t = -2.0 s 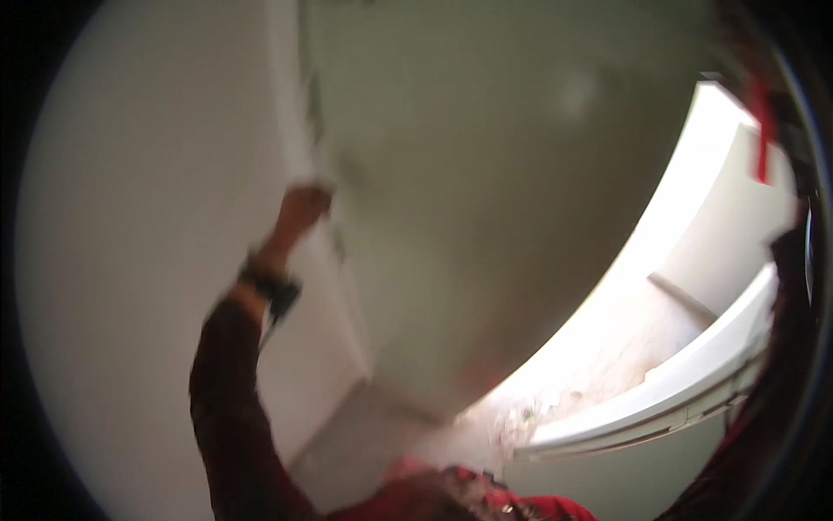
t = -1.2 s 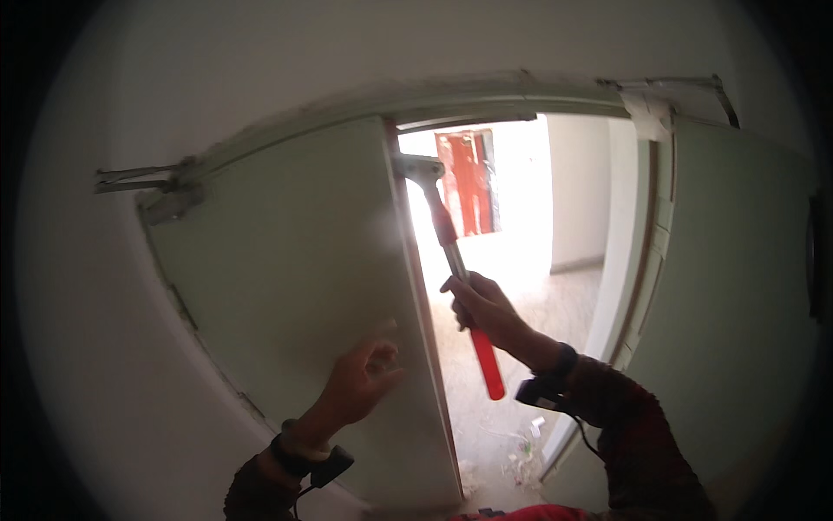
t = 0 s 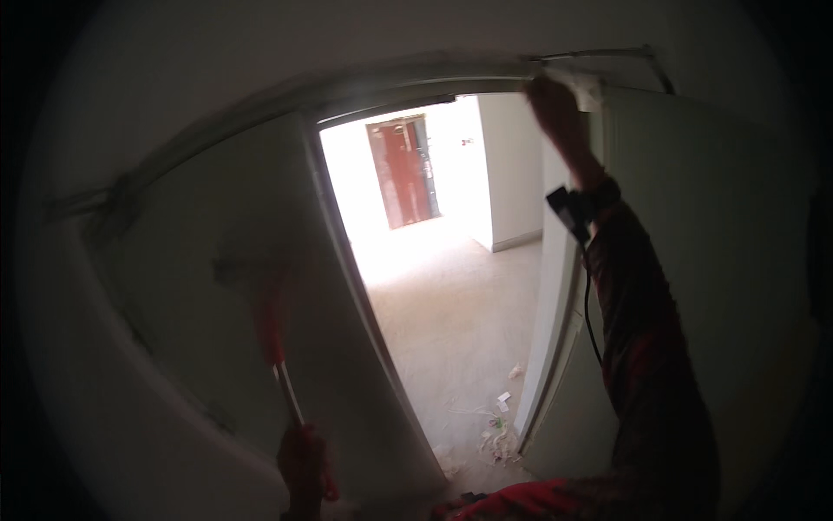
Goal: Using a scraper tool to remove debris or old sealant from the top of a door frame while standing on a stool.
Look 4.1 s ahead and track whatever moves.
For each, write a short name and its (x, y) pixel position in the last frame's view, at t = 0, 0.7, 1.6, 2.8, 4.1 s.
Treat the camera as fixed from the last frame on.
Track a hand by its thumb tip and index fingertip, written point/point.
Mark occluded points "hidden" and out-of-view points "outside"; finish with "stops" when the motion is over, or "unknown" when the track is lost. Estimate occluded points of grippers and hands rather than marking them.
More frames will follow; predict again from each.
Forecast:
long red-handled scraper: (281, 378) (340, 400) (361, 412) (395, 405) (390, 409)
scrap of white protective film: (584, 91) hidden (609, 125) hidden hidden
left hand: (318, 439)/(311, 428) (349, 459)/(346, 458) (378, 471)/(373, 474) (401, 456)/(400, 467) (404, 461)/(403, 466)
right hand: (523, 86)/(531, 91) (540, 71)/(557, 62) (605, 120)/(603, 118) (601, 72)/(607, 61) (606, 61)/(604, 56)

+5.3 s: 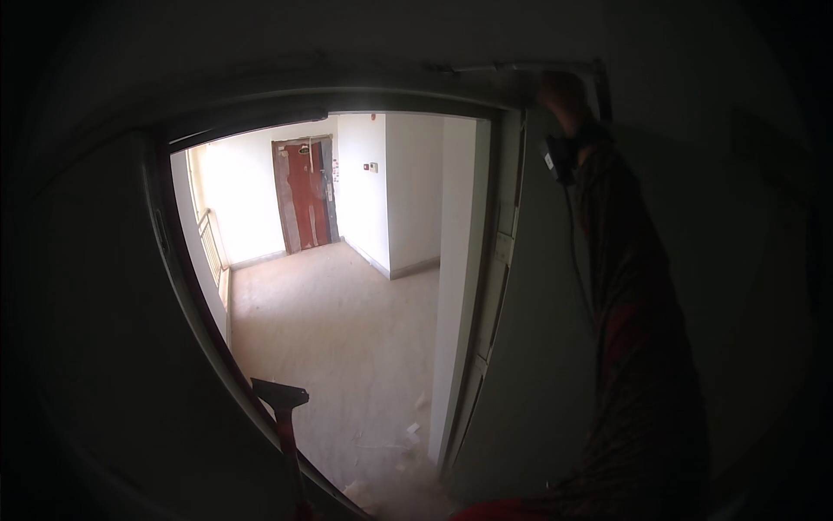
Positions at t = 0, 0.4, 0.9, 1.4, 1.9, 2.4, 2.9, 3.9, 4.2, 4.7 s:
long red-handled scraper: (293, 466) (290, 468) (296, 462) (281, 469) (286, 467) (285, 474) (289, 477) (304, 468) (309, 474) (292, 467)
left hand: (315, 514)/(319, 518) (314, 515)/(318, 519) (313, 510)/(316, 518) (305, 519)/outside (306, 517)/outside (305, 520)/outside outside outside outside outside
right hand: (540, 84)/(546, 81) (532, 86)/(535, 79) (563, 89)/(565, 80) (545, 85)/(543, 77) (530, 88)/(528, 72) (528, 86)/(530, 80) (551, 119)/(551, 110) (569, 93)/(578, 96) (577, 83)/(575, 82) (538, 96)/(542, 94)

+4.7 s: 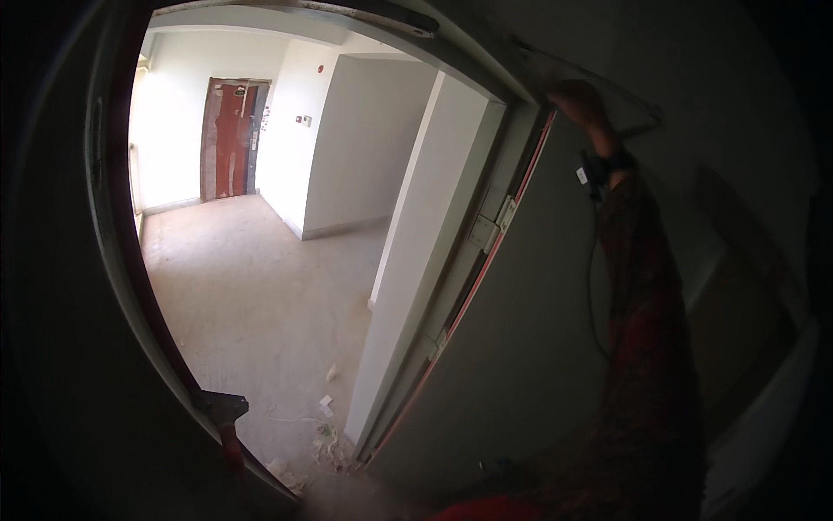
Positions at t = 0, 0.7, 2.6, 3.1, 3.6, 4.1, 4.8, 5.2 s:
long red-handled scraper: (239, 466) (232, 467) (236, 519) (221, 504) (221, 516) (217, 514) (211, 506) (222, 508)
right hand: (545, 96)/(547, 96) (537, 99)/(544, 93) (511, 75)/(514, 68) (509, 72)/(516, 76) (491, 65)/(493, 63) (472, 40)/(477, 32) (499, 32)/(505, 29) (472, 58)/(472, 45)

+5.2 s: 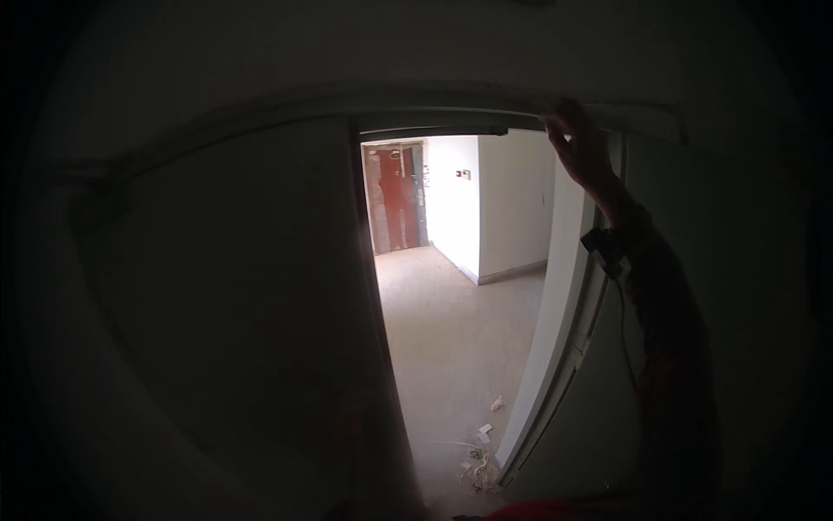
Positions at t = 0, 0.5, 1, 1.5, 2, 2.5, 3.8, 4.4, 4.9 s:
long red-handled scraper: (353, 469) (336, 377) (394, 237) (411, 154) (369, 161) (340, 174) (367, 195) (346, 198) (332, 201)
left hand: (351, 515)/outside (345, 427)/(354, 416) (402, 228)/(413, 217) (392, 130)/(423, 146) (348, 140)/(375, 149) (317, 154)/(342, 160) (353, 173)/(380, 185) (333, 177)/(357, 191) (304, 179)/(328, 195)
right hand: (531, 122)/(528, 112) (396, 418)/(385, 358) (475, 322)/(478, 262) (506, 212)/(495, 160) (474, 213)/(459, 164) (449, 226)/(433, 172) (480, 264)/(470, 206) (460, 266)/(448, 205) (433, 271)/(423, 213)

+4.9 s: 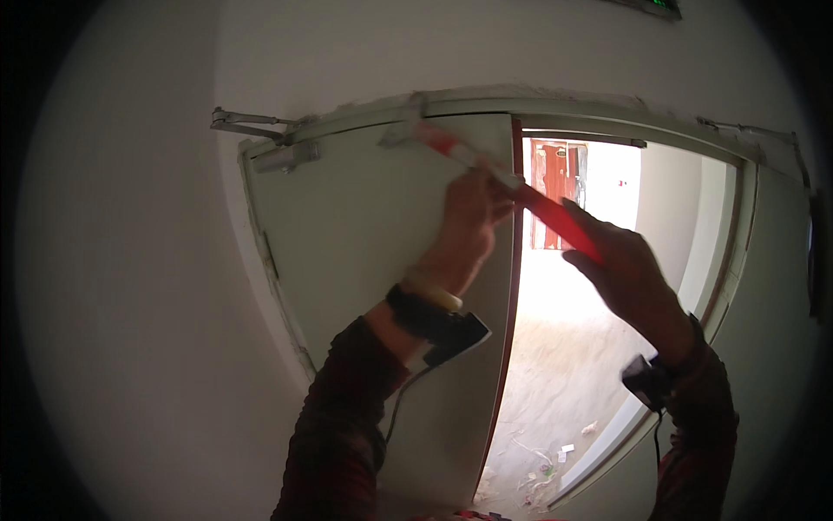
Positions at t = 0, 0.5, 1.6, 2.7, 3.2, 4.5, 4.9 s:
long red-handled scraper: (500, 178) (434, 261) (380, 210) (402, 177) (423, 155) (482, 125) (513, 105)
left hand: (479, 157)/(498, 173) (431, 234)/(443, 253) (323, 275)/(306, 273) (310, 229)/(299, 222) (319, 191)/(305, 184) (366, 139)/(355, 122) (382, 103)/(371, 89)
right hand: (571, 254)/(572, 202) (489, 241)/(467, 204) (425, 178)/(419, 171) (443, 154)/(445, 152) (473, 143)/(478, 141) (525, 128)/(532, 122) (553, 111)/(557, 113)

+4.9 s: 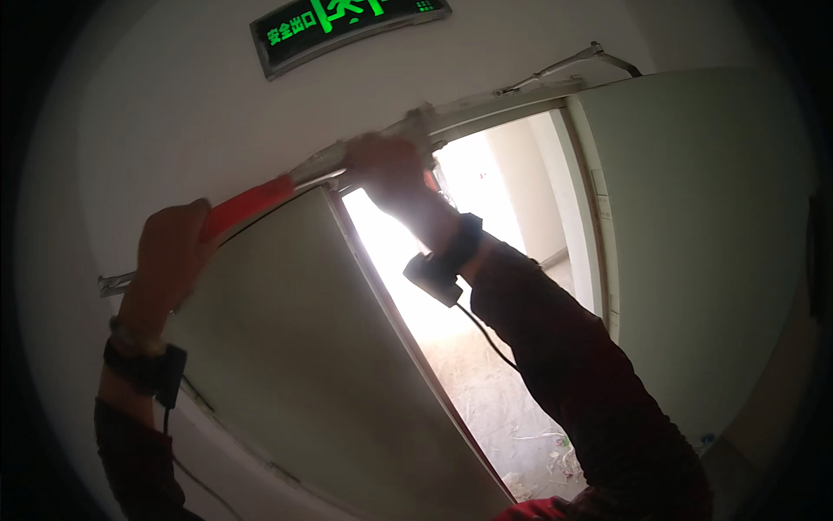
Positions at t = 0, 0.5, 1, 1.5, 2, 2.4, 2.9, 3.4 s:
long red-handled scraper: (312, 178) (304, 167) (428, 233) (463, 238) (465, 227) (468, 217) (463, 200) (407, 245)
left hand: (211, 229)/(198, 222) (199, 219)/(185, 210) (405, 340)/(395, 332) (474, 331)/(465, 318) (457, 321)/(448, 307) (453, 305)/(447, 296) (430, 291)/(425, 285) (401, 365)/(395, 367)
right hand: (352, 164)/(356, 162) (350, 158)/(351, 157) (442, 191)/(438, 187) (454, 187)/(456, 188) (467, 172)/(469, 176) (474, 164)/(477, 166) (467, 154)/(470, 153) (414, 188)/(416, 193)

